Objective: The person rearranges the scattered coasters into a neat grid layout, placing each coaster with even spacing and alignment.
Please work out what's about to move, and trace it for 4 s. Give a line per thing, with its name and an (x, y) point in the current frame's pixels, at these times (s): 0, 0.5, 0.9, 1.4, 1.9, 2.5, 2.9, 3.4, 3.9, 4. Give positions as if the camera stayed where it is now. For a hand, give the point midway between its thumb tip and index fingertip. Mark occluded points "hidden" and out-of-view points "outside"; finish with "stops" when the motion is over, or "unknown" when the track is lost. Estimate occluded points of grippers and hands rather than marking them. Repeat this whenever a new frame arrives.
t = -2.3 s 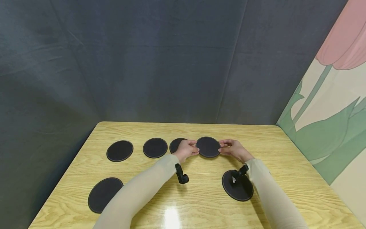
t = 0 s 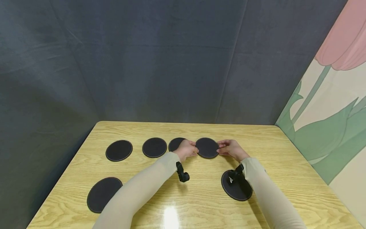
left hand: (202, 147) (202, 147) (202, 147) (202, 147) (203, 148) (202, 147) (202, 147) (198, 141) (181, 129) (177, 127)
right hand: (221, 147) (221, 147) (221, 147) (220, 147) (220, 148) (220, 148) (220, 148) (221, 138) (212, 132) (209, 132)

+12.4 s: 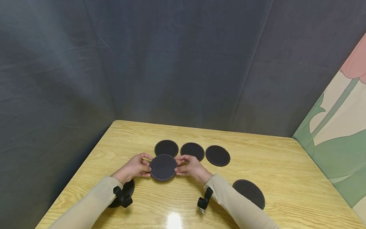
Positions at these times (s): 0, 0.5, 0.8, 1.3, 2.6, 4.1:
left hand: (156, 164) (155, 168) (155, 168) (155, 169) (155, 170) (192, 153)
right hand: (179, 165) (178, 168) (178, 169) (178, 169) (177, 169) (212, 156)

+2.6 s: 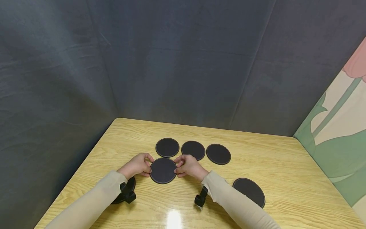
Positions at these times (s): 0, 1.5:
left hand: (156, 168) (193, 151)
right hand: (178, 167) (213, 155)

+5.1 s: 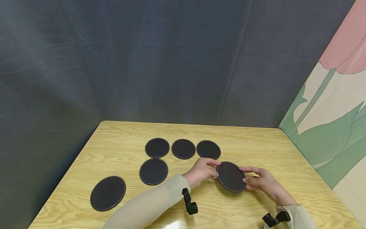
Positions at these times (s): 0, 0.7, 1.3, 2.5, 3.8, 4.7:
round black coaster: (231, 177) (225, 172) (213, 168) (192, 170) (186, 173) (186, 173)
left hand: (224, 170) (217, 166) (205, 162) (184, 165) (179, 169) (180, 170)
right hand: (244, 175) (239, 169) (228, 165) (206, 167) (200, 169) (199, 170)

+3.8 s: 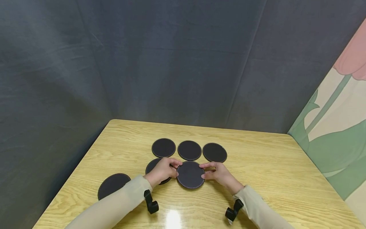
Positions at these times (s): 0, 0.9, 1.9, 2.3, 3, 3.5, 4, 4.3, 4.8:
left hand: (184, 170) (185, 171) (186, 171) (186, 171) (186, 170) (183, 166) (176, 159) (166, 156) (143, 153)
right hand: (205, 171) (204, 172) (202, 172) (203, 172) (203, 171) (201, 165) (197, 162) (192, 160) (178, 154)

